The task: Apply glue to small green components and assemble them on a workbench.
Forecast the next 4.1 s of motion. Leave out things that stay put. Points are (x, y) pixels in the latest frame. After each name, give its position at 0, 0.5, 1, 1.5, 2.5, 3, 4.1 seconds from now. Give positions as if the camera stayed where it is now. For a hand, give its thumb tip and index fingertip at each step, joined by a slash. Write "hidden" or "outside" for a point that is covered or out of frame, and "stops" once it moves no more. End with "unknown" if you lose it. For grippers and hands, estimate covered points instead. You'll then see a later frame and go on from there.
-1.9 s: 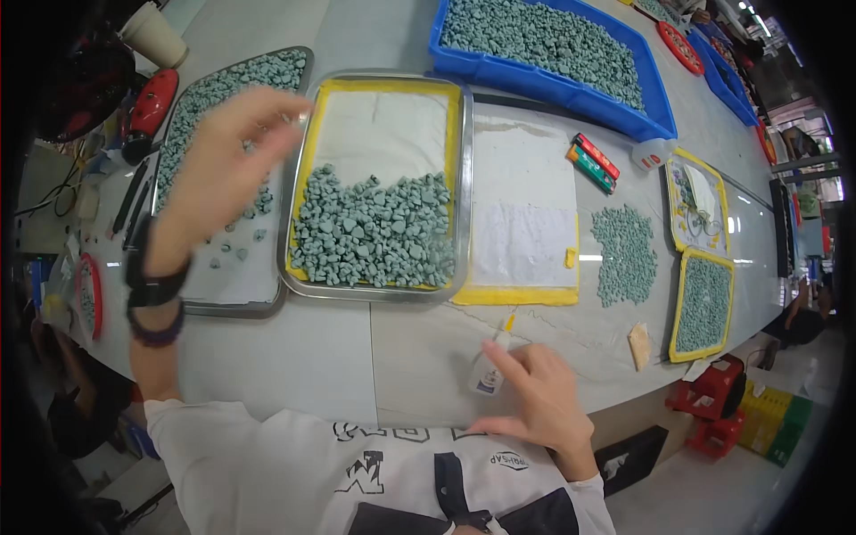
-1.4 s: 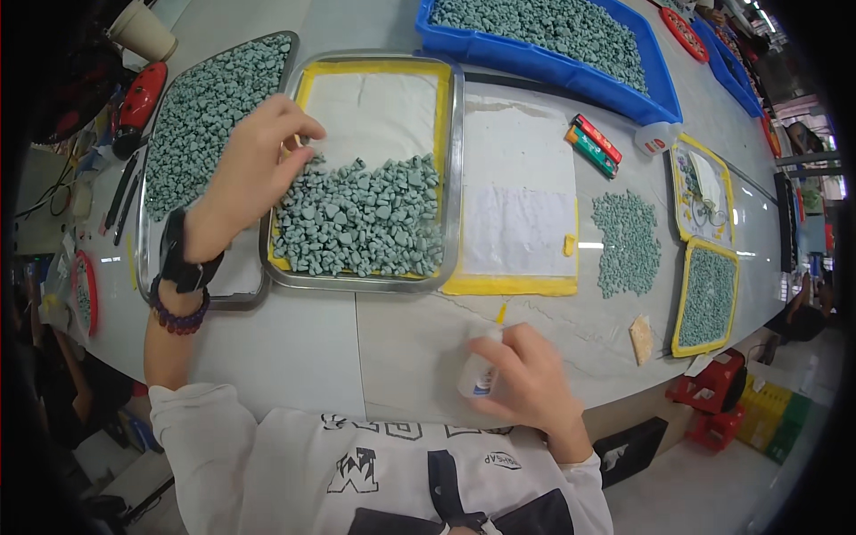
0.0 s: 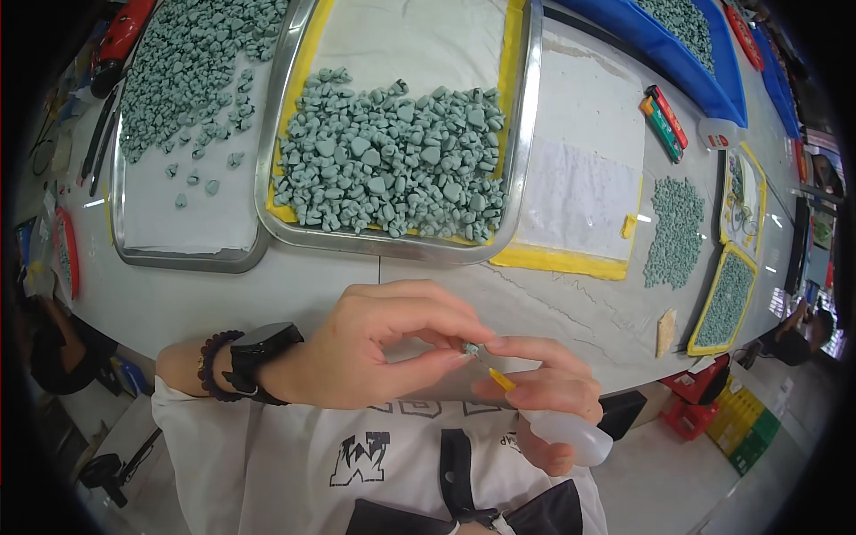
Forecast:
white glue bottle with yellow nozzle: (564, 432) (563, 430) (558, 429) (568, 438) (569, 329) stops
small green component: (471, 349) (471, 347) (468, 348) (467, 344) (443, 390) (445, 343) (450, 366)
left hand: (445, 358)/(482, 337) (445, 357)/(481, 334) (445, 357)/(484, 340) (445, 359)/(485, 332) (430, 391)/(461, 332) (433, 346)/(452, 332) (434, 370)/(460, 355)
right hand: (568, 460)/(516, 389) (559, 459)/(510, 385) (552, 462)/(505, 384) (550, 465)/(525, 398) (433, 399)/(463, 367) (663, 295)/(668, 289) (662, 301)/(675, 294)

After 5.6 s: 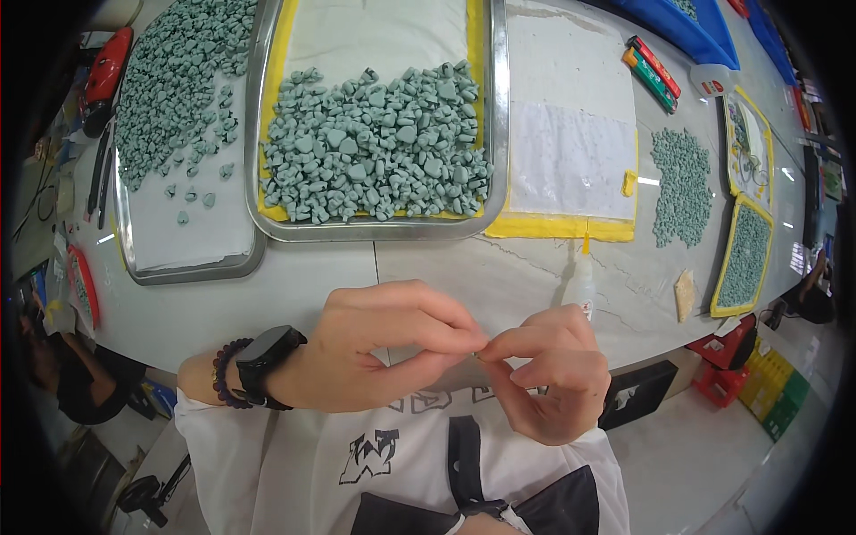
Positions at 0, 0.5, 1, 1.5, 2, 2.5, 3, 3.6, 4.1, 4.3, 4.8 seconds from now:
white glue bottle with yellow nozzle: (580, 290) (580, 290) (580, 290) (580, 290) (580, 290) (580, 290) (580, 290) (580, 290) (580, 290) (580, 290) (576, 311)
left hand: (440, 352)/(471, 346) (443, 374)/(467, 368) (431, 344)/(465, 339) (458, 328)/(480, 300) (484, 329)/(500, 311) (510, 318)/(532, 298) (446, 319)/(477, 304) (462, 287)/(493, 276) (390, 247)/(407, 228) (208, 157)/(201, 126) (331, 164)/(328, 141)
right hand: (487, 355)/(522, 374) (483, 369)/(497, 353) (470, 356)/(474, 339) (370, 403)/(325, 367) (417, 378)/(356, 365) (438, 413)/(394, 397) (355, 349)/(311, 293) (334, 327)/(314, 289) (410, 391)/(322, 333) (589, 371)/(614, 281) (545, 333)/(578, 268)

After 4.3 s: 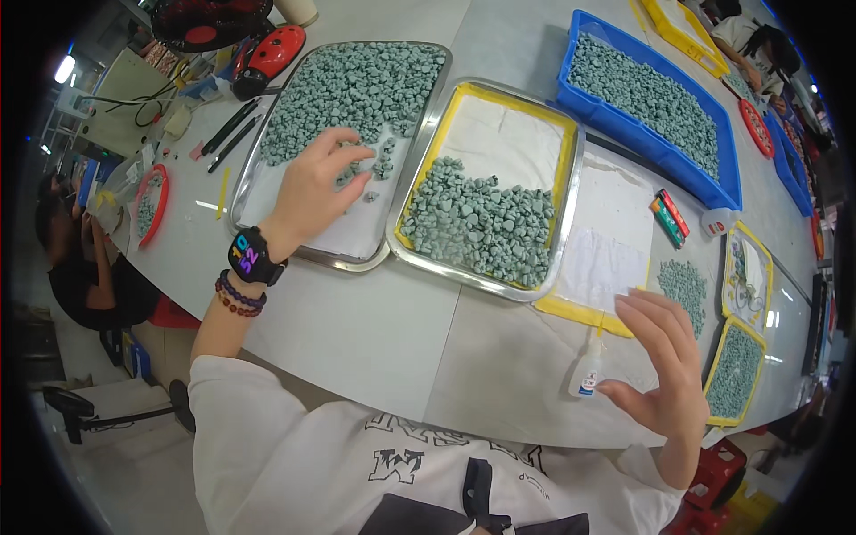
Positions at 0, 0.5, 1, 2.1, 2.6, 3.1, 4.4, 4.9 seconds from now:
white glue bottle with yellow nozzle: (587, 372) (582, 388) (593, 403) (545, 403) (606, 405) (586, 406) (590, 402) (574, 355)
small green component: hidden hidden hidden hidden (522, 347) (518, 356) (516, 357) (502, 352)
left hand: (371, 178)/(380, 155) (456, 225)/(463, 209) (457, 186)/(469, 180) (511, 359)/(537, 340) (507, 362)/(536, 341) (503, 365)/(528, 345) (498, 367)/(522, 349) (491, 360)/(515, 342)
right hand: (592, 398)/(614, 320) (553, 405)/(589, 354) (560, 389)/(596, 378) (507, 386)/(529, 374) (598, 442)/(590, 397) (580, 426)/(552, 383) (575, 424)/(557, 382) (654, 365)/(661, 355)

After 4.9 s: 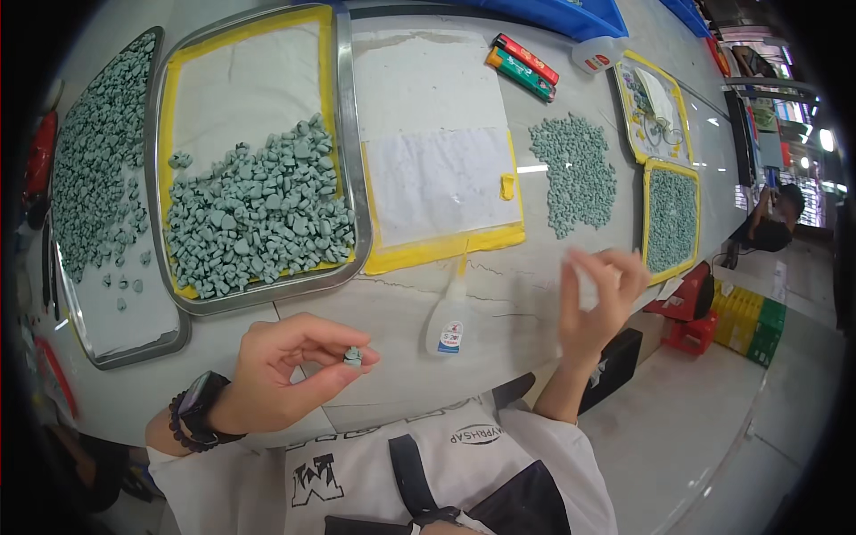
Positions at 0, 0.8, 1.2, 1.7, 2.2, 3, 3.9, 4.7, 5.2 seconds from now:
small green component: (353, 357) (375, 360) (373, 368) (378, 416) (377, 409) hidden (378, 406) (376, 397) (374, 391)
left hand: (347, 372)/(361, 338) (363, 377)/(378, 345) (364, 386)/(382, 352) (362, 431)/(394, 407) (368, 423)/(395, 399) (363, 417)/(371, 424) (363, 417)/(363, 406) (360, 406)/(360, 395) (354, 398)/(365, 389)
right hand: (569, 262)/(574, 252) (484, 351)/(489, 344) (411, 356)/(398, 353) (405, 412)/(400, 413) (404, 407)/(419, 406) (378, 428)/(384, 403) (379, 401)/(381, 399) (377, 398)/(381, 393) (389, 392)/(383, 389)

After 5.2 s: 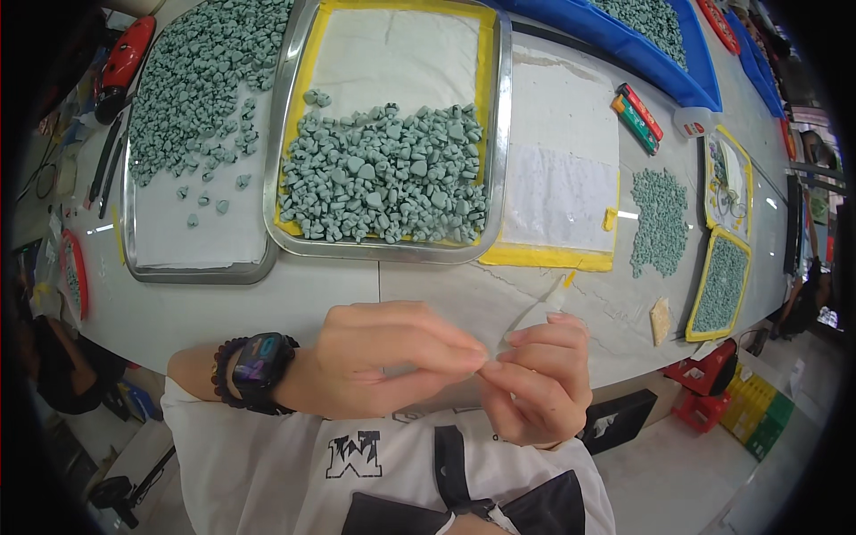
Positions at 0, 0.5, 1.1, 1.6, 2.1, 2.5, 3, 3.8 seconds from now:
white glue bottle with yellow nozzle: (539, 314) (539, 314) (539, 314) (539, 314) (606, 429) (547, 409) (546, 406) (554, 414)
left hand: (451, 371)/(477, 362) (451, 367)/(477, 350) (402, 341)/(432, 332) (300, 96)/(323, 79) (443, 343)/(467, 330) (437, 341)/(469, 313) stops
right hand: (476, 375)/(486, 367) (479, 367)/(491, 359) (472, 362)/(471, 354) (550, 346)/(585, 302) (560, 490)/(572, 412) (555, 462)/(506, 374) (543, 435)/(502, 368) (543, 444)/(523, 379)

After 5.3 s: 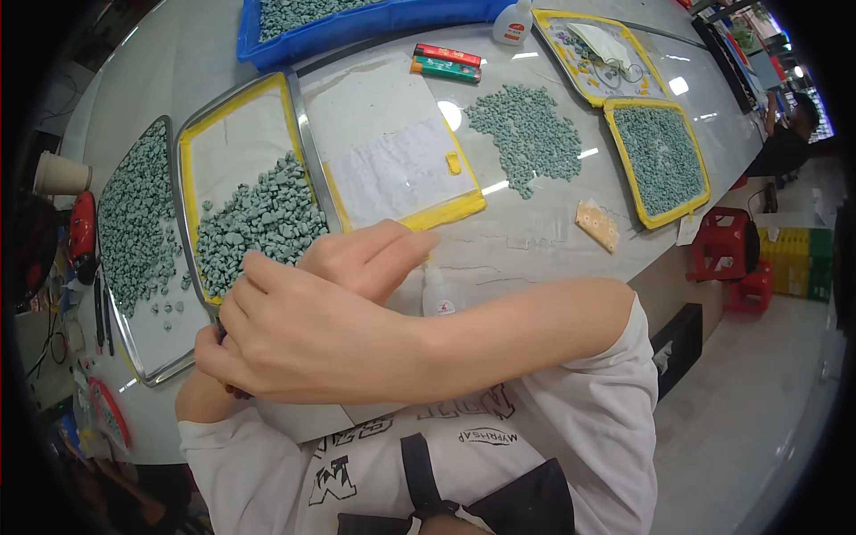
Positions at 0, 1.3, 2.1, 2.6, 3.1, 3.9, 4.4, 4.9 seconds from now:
small green component: hidden (357, 329) (346, 356) (350, 358) (349, 349) (336, 342) (348, 331) hidden
left hand: (404, 277)/(433, 244) (346, 345)/(346, 309) (339, 369)/(332, 342) (341, 369)/(338, 346) (334, 364)/(327, 350) (329, 359)/(321, 339) (336, 341)/(330, 332) (160, 262)/(152, 243)
right hand: (256, 362)/(231, 333) (424, 367)/(413, 360) (371, 361)/(355, 347) (371, 361)/(356, 347) (365, 357)/(357, 342) (367, 339)/(341, 334) (376, 332)/(350, 324) (357, 405)/(344, 372)

